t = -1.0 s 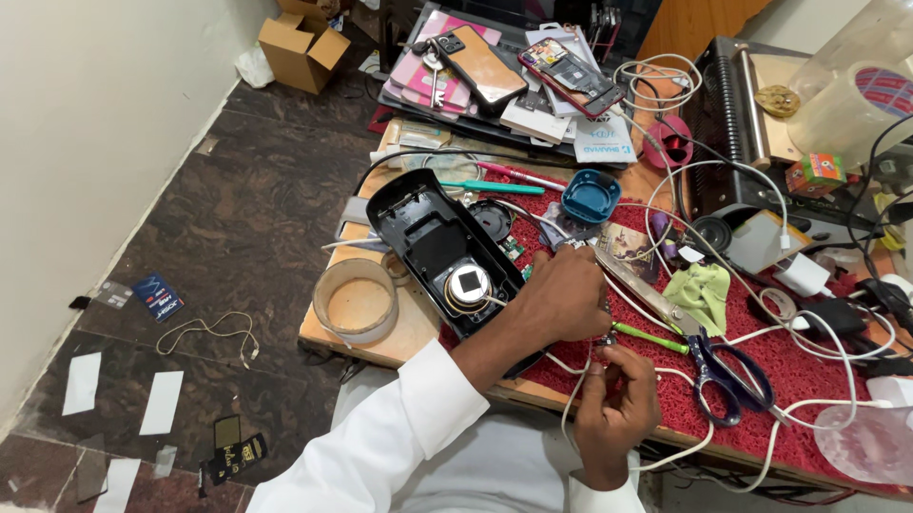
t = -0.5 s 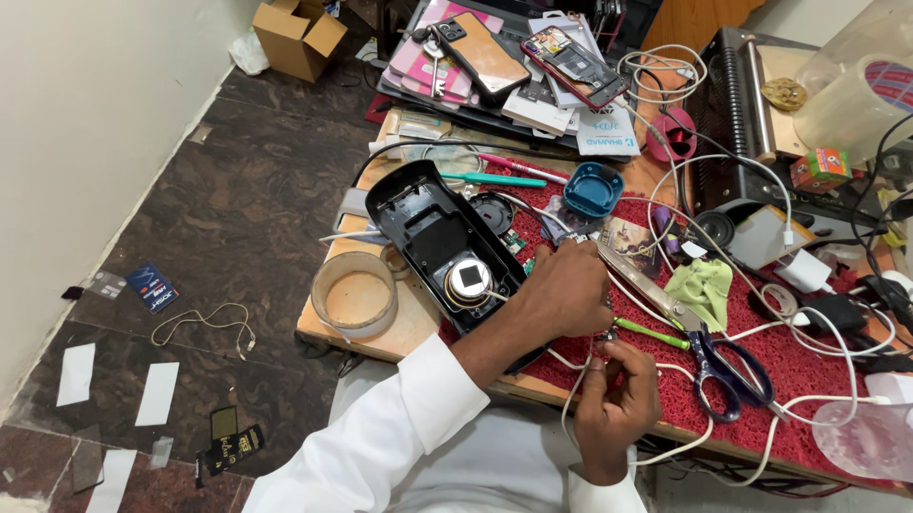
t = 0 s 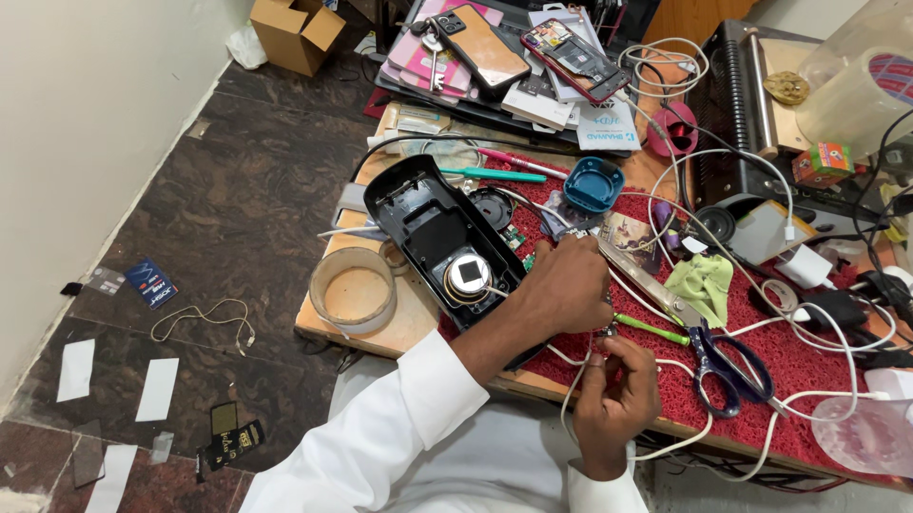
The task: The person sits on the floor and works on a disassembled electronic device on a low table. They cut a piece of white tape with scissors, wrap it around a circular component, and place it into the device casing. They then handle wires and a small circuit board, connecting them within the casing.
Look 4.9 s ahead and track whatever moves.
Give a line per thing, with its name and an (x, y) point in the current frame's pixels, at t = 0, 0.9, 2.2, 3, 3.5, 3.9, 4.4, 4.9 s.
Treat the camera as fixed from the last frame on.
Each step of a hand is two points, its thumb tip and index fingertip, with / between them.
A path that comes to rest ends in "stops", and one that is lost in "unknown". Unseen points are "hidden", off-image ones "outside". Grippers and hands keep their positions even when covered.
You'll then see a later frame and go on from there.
left hand: (596, 313)/(591, 304) (594, 315)/(590, 304) (595, 313)/(590, 303) (599, 312)/(596, 302) (573, 282)/(566, 252) (462, 457)/(463, 437) outside outside
right hand: (599, 354)/(607, 341) (598, 354)/(606, 342) (599, 352)/(606, 341) (602, 352)/(610, 342) (620, 361)/(630, 347) (613, 386)/(614, 371) outside outside

